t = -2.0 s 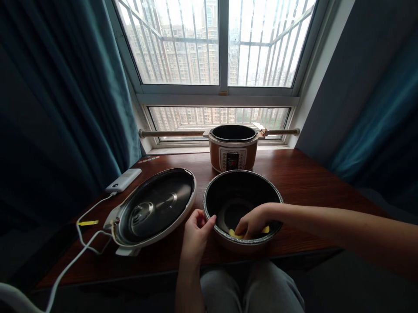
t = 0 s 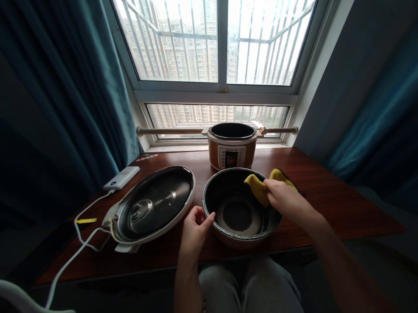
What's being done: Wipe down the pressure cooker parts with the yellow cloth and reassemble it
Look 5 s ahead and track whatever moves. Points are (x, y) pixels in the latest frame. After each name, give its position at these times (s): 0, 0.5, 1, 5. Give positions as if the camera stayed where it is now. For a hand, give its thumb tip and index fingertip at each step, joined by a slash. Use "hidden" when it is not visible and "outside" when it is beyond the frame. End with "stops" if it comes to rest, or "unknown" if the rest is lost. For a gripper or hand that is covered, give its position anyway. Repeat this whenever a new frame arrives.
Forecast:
yellow cloth with black edging: (265, 188) (224, 213) (231, 236) hidden
golden inner pot with black interior: (242, 207) (243, 203) (251, 202) (242, 206)
left hand: (215, 212)/(208, 217) (215, 211)/(210, 215) (224, 231)/(219, 217) unknown
right hand: (268, 191)/(265, 194) (230, 208)/(229, 220) (249, 234)/(233, 234) (278, 204)/(273, 195)

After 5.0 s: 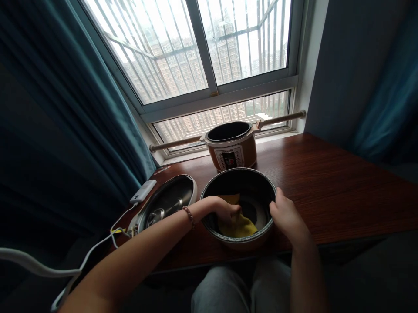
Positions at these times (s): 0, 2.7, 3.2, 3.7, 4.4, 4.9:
yellow cloth with black edging: hidden (255, 213) (221, 222) (263, 198) (237, 170) (261, 222)
right hand: (274, 202)/(271, 192) (253, 230)/(256, 221) (207, 223)/(213, 232) (265, 207)/(265, 203) (233, 177)/(235, 177) (248, 212)/(261, 211)

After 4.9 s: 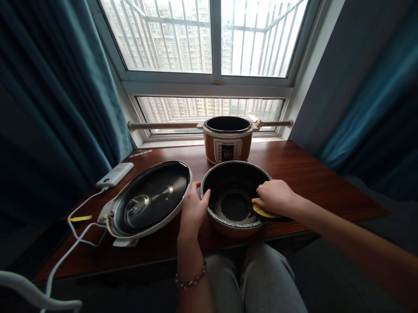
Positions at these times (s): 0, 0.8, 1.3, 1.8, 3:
yellow cloth with black edging: (263, 211) (253, 235) (231, 220) (240, 173) (225, 209)
left hand: (209, 190)/(206, 184) (257, 208)/(252, 220) (232, 223)/(225, 224) (228, 176)/(235, 178) (258, 230)/(258, 212)
right hand: (252, 202)/(262, 202) (264, 195)/(258, 193) (273, 193)/(270, 188) (273, 192)/(268, 184) (271, 187)/(268, 184)

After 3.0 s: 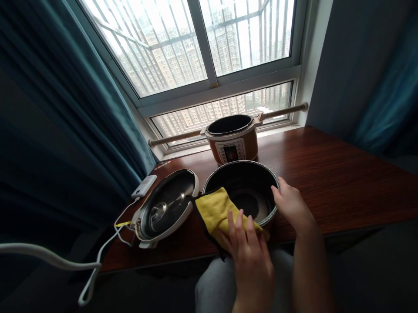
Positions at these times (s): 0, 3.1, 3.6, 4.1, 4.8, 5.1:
yellow cloth with black edging: (219, 214) hidden hidden (279, 194) (263, 186) (259, 172)
golden inner pot with black interior: (242, 198) (257, 184) (254, 182) (252, 182) (241, 182) (242, 181)
left hand: (255, 235)/(254, 216) (236, 178)/(242, 187) (230, 183)/(236, 186) (231, 188)/(236, 188) (236, 205)/(243, 205) (234, 204)/(242, 205)

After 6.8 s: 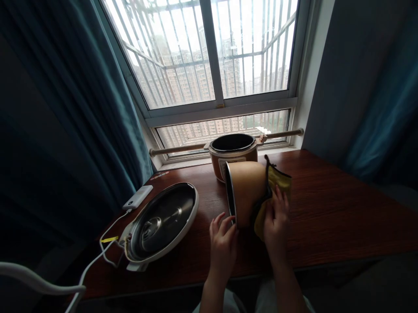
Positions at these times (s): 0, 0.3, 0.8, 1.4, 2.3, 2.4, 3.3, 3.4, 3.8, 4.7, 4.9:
yellow cloth with black edging: (273, 195) (263, 199) (265, 218) (257, 197) (267, 210) (267, 209) (262, 198) (258, 198) (270, 197) (273, 200) (273, 201)
left hand: (233, 232)/(240, 228) (230, 232)/(238, 227) (234, 234)/(243, 230) (234, 233)/(242, 225) (233, 234)/(238, 223) (236, 232)/(237, 219) (233, 239)/(243, 229) (232, 239)/(241, 229) (239, 236)/(245, 227) (233, 242)/(245, 234) (239, 247)/(249, 231)
right hand: (269, 205)/(269, 189) (258, 209)/(255, 193) (273, 205)/(275, 192) (250, 216)/(242, 199) (276, 207)/(276, 193) (275, 208)/(276, 193) (258, 212)/(251, 199) (256, 213)/(249, 199) (270, 210)/(266, 195) (269, 211)/(265, 196) (277, 210)/(273, 195)

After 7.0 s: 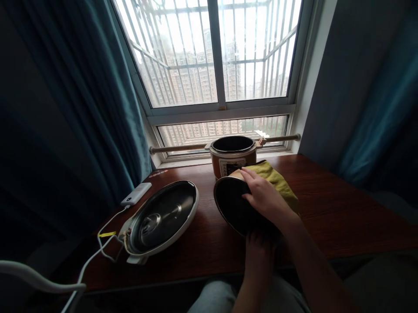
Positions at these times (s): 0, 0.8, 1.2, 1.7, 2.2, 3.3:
yellow cloth with black edging: (274, 183) (234, 172) (238, 173) (238, 173) (240, 166) (239, 175)
golden inner pot with black interior: (247, 205) (243, 201) (252, 200) (245, 193) (246, 192) (243, 195)
left hand: (273, 246)/(274, 234) (253, 238)/(253, 221) (275, 234)/(277, 219) (267, 229)/(267, 215) (244, 170)/(242, 163) (244, 178)/(246, 171)
right hand: (243, 191)/(237, 173) (259, 174)/(239, 171) (271, 169)/(255, 160) (264, 191)/(258, 190) (263, 192)/(258, 190) (260, 201)/(253, 198)

